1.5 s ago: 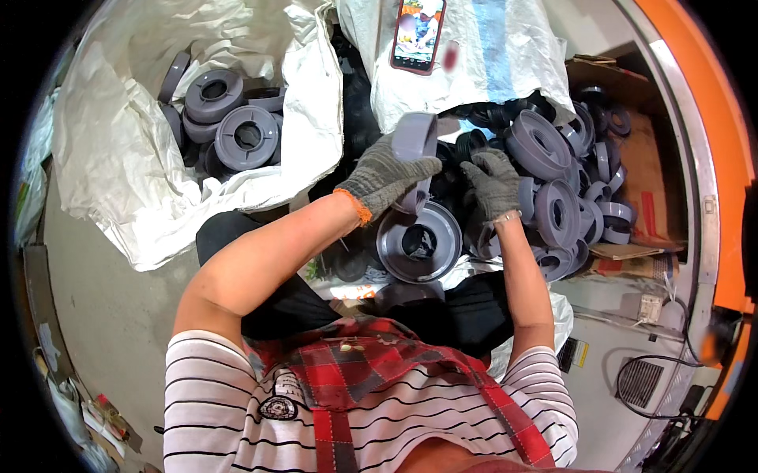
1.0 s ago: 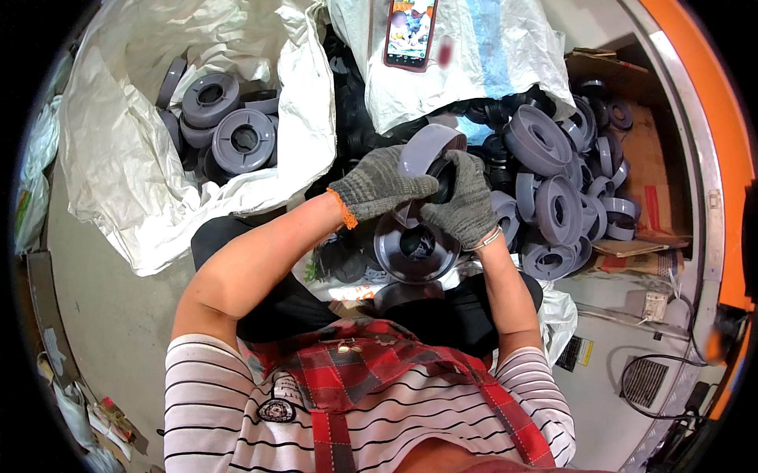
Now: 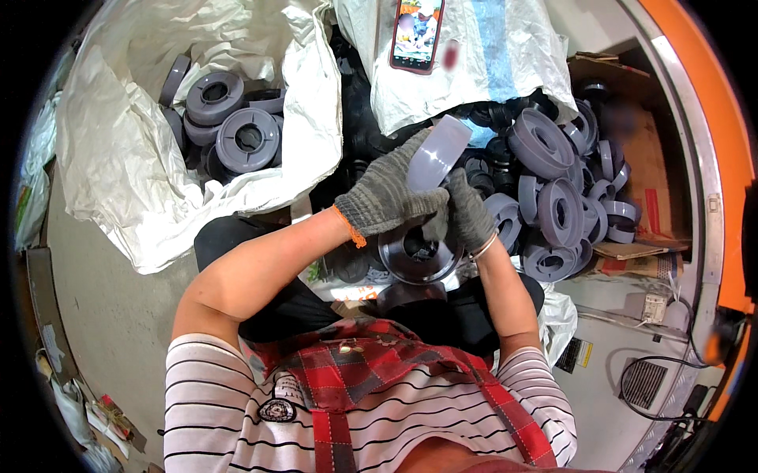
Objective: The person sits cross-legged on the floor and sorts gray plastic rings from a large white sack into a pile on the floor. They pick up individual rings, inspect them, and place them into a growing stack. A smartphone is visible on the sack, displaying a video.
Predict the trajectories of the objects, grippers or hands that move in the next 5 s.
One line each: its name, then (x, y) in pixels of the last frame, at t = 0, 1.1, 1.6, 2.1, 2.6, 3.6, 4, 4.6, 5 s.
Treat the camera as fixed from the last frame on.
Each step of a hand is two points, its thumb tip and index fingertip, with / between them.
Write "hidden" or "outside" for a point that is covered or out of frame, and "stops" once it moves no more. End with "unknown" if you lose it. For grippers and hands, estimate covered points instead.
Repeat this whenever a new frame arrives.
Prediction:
gray plastic ring: (437, 157) (220, 91) stops
gray plastic ring: (420, 245) (416, 175) (400, 165) (423, 179) (416, 190) (431, 157) (426, 158) (198, 111) (191, 134)
gray plastic ring: (542, 143) (542, 143) (542, 143) (542, 143) (542, 143) (542, 143) (542, 143) (542, 144) (432, 173)
black plastic cap: hidden hidden (451, 166) (436, 186) (421, 202) hidden hidden hidden hidden
left hand: (449, 199)/(435, 132) (433, 160)/(427, 164) (420, 154)/(410, 158) (435, 180)/(422, 177) (427, 174)/(416, 182) (447, 196)/(435, 154) (442, 196)/(431, 153) (368, 90)/(319, 65) (417, 165)/(421, 169)
right hand: (436, 183)/(432, 165) (448, 154)/(463, 136) (461, 157)/(463, 153) (419, 209)/(444, 156) (421, 223)/(427, 171) (429, 191)/(420, 186) (424, 192)/(425, 177) (522, 152)/(533, 147) (418, 229)/(419, 214)

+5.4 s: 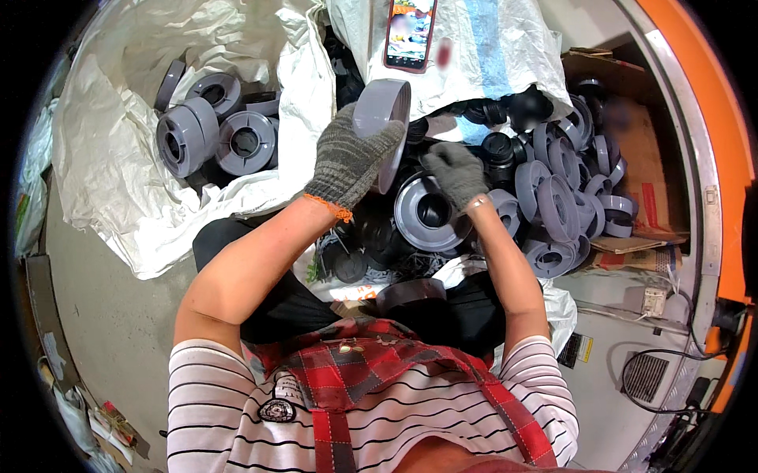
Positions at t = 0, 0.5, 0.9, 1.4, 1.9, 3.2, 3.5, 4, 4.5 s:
gray plastic ring: (381, 132) (373, 131) (414, 179) (416, 194) (418, 160) (285, 58) stops
gray plastic ring: (432, 212) (432, 212) (432, 212) (432, 212) (432, 212) (396, 168) (385, 148) (386, 148) (416, 183)
black plastic cap: hidden (391, 181) (429, 183) (415, 210) hidden hidden hidden hidden hidden
left hand: (398, 128)/(379, 119) (399, 140)/(376, 123) (426, 177)/(419, 174) (420, 183)/(415, 190) (434, 190)/(422, 150) (405, 152)/(398, 155) (408, 156)/(382, 141) (412, 166)/(383, 144) (422, 185)/(412, 181)
right hand: (428, 157)/(435, 151) (388, 199)/(401, 163) (410, 205)/(437, 158) (416, 222)/(421, 178) (415, 192)/(426, 163) (424, 170)/(423, 160) (381, 214)/(379, 191) (440, 187)/(442, 179) (420, 208)/(439, 160)

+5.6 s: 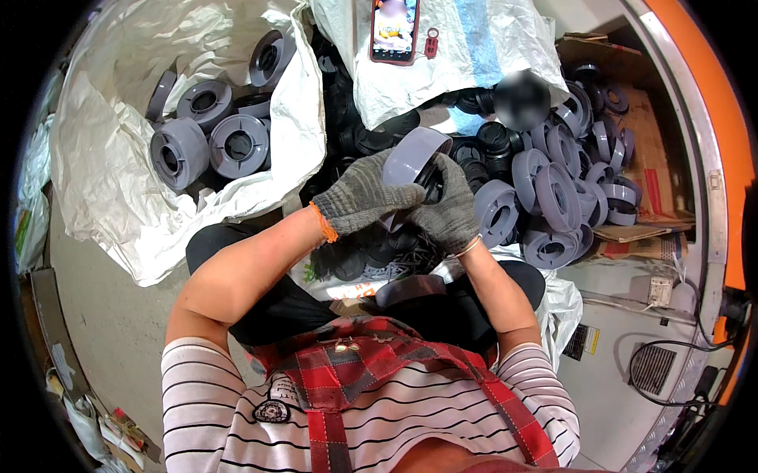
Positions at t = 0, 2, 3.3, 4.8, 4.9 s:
gray plastic ring: (415, 169) (362, 95) (255, 60) stops
gray plastic ring: (494, 213) (494, 213) (412, 191) stops
left hand: (422, 195)/(414, 169) (395, 132)/(350, 72) (419, 241)/(423, 193) (419, 182)/(411, 182) (418, 182)/(411, 182)
right hand: (402, 209)/(429, 156) (437, 200)/(440, 174) (462, 167)/(459, 155) (417, 215)/(422, 169) (417, 216)/(420, 171)

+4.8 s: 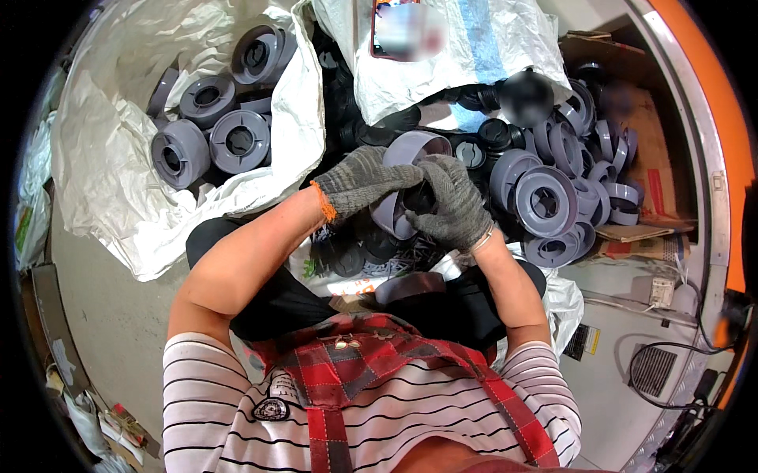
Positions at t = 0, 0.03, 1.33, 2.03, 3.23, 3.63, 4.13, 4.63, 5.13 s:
gray plastic ring: (409, 183) (409, 183) (419, 158) (227, 82) (246, 124) stops
gray plastic ring: (546, 201) (546, 201) (546, 201) (553, 205) (429, 204) (414, 219) (401, 175) (416, 184) (410, 190)
gray plastic ring: (515, 179) (515, 179) (515, 179) (518, 179) (484, 215) (446, 240) stops
black plastic cap: (418, 196) (419, 196) (437, 175) hidden hidden hidden hidden hidden hidden
black plastic cap: hidden hidden hidden hidden hidden hidden (463, 156) (432, 186) (423, 202)
left hand: (421, 179)/(413, 178) (419, 178)/(412, 179) (431, 194)/(416, 132) (330, 72)/(244, 44) (429, 186)/(405, 126) (442, 208)/(425, 206) (422, 171)/(413, 172) (431, 179)/(426, 180) (427, 187)/(425, 188)
right hand: (418, 212)/(423, 166) (418, 213)/(422, 167) (415, 189)/(423, 168) (500, 164)/(532, 150) (433, 226)/(440, 175) (453, 147)/(475, 126) (448, 173)/(470, 137) (418, 206)/(438, 156) (416, 214)/(425, 172)

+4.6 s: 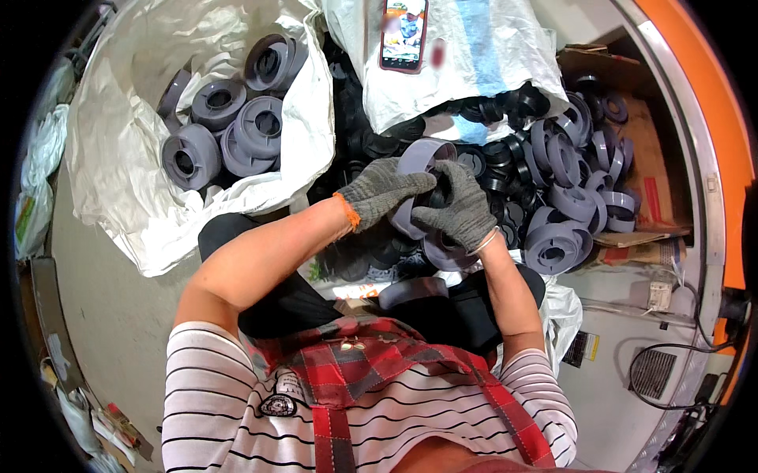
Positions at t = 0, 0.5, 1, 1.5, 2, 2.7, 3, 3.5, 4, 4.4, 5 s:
gray plastic ring: (422, 187) (416, 194) (442, 167) (365, 90) (221, 88) stops
gray plastic ring: (452, 239) (452, 239) (452, 239) (452, 239) (426, 216) (387, 164) (406, 173) (413, 191) (425, 162) (202, 97) (186, 99)
black plastic cap: (436, 192) (427, 207) hidden hidden hidden hidden hidden hidden hidden hidden hidden
black plastic cap: hidden hidden hidden hidden hidden (468, 161) (423, 171) (426, 199) hidden hidden hidden
left hand: (436, 184)/(430, 186) (432, 190)/(429, 192) (446, 210)/(437, 137) (397, 139)/(360, 82) (418, 178)/(404, 165) (406, 157)/(395, 154) (411, 162)/(414, 164) (423, 187)/(420, 184) (435, 191)/(423, 144) (357, 89)/(304, 55) (395, 141)/(371, 107)
right hand: (422, 211)/(442, 163) (420, 219)/(430, 178) (417, 210)/(437, 157) (435, 204)/(455, 173) (438, 199)/(449, 173) (449, 191)/(460, 173) (419, 197)/(431, 167) (415, 222)/(430, 170) (426, 202)/(420, 200) (458, 273)/(453, 256) (462, 217)/(472, 181)

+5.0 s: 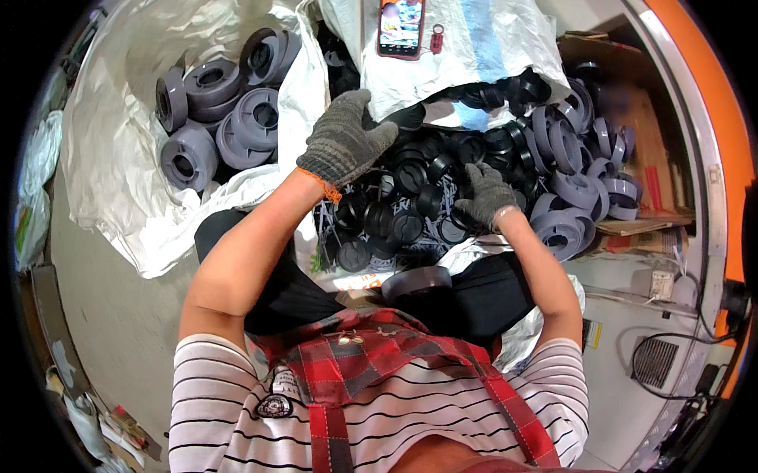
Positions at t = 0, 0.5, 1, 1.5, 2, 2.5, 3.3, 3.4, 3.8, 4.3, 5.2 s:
gray plastic ring: hidden hidden hidden (541, 136) (464, 201) (420, 213) (414, 146) (416, 150) (413, 161) (425, 137) (236, 82)
gray plastic ring: hidden hidden (567, 143) (572, 153) (515, 214) (477, 233) (467, 245) (467, 245) (467, 245) (467, 245) (447, 182)
gray plastic ring: hidden hidden hidden hidden (505, 208) (461, 214) (441, 221) (441, 221) (441, 221) (441, 221) hidden
black plastic cap: hidden hidden hidden hidden hidden hidden (433, 155) (431, 152) (422, 168) (440, 144) hidden
left hand: (390, 128)/(364, 95) (417, 161)/(405, 122) (429, 170)/(412, 136) (439, 172)/(423, 139) (455, 165)/(455, 172) (431, 195)/(429, 194) (424, 128)/(424, 121) (425, 135)/(424, 131) (406, 132)/(411, 131) (432, 138)/(432, 108) (438, 156)/(439, 158)
right hand: (462, 202)/(471, 166) (521, 145)/(529, 138) (529, 139)/(528, 112) (529, 158)/(528, 130) (451, 234)/(447, 199) (447, 198)/(460, 164) (433, 158)/(446, 133) (416, 175)/(442, 123) (427, 191)/(426, 132) (438, 144)/(429, 168) (478, 154)/(486, 130)

